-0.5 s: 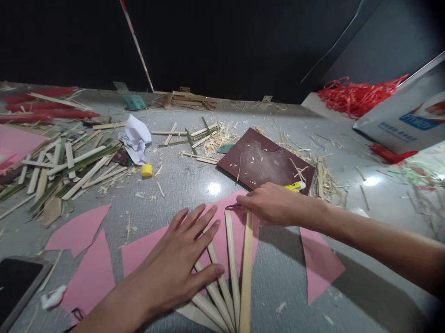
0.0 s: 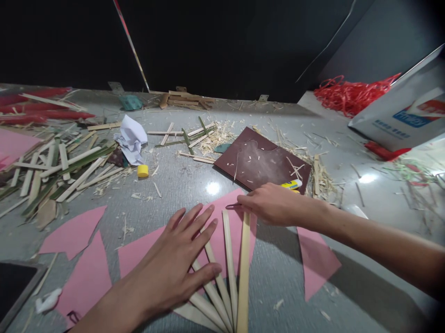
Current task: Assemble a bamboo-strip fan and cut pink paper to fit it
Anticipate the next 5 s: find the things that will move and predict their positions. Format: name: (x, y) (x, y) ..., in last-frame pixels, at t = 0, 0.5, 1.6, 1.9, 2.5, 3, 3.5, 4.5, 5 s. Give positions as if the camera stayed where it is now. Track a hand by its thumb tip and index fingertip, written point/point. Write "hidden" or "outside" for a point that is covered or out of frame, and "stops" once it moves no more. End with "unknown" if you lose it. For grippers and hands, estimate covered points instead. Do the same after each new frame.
small dark metal craft knife: (234, 205) (238, 205) (241, 206) (246, 206) (250, 207) (252, 208) (256, 208) (261, 210) (264, 211)
right hand: (249, 209)/(248, 209) (256, 209)/(252, 210) (257, 210)/(253, 210) (258, 208)/(258, 213) (274, 212)/(264, 213) (276, 213)/(266, 215) (278, 212)/(269, 215) (280, 216)/(275, 217) (282, 216)/(278, 218)

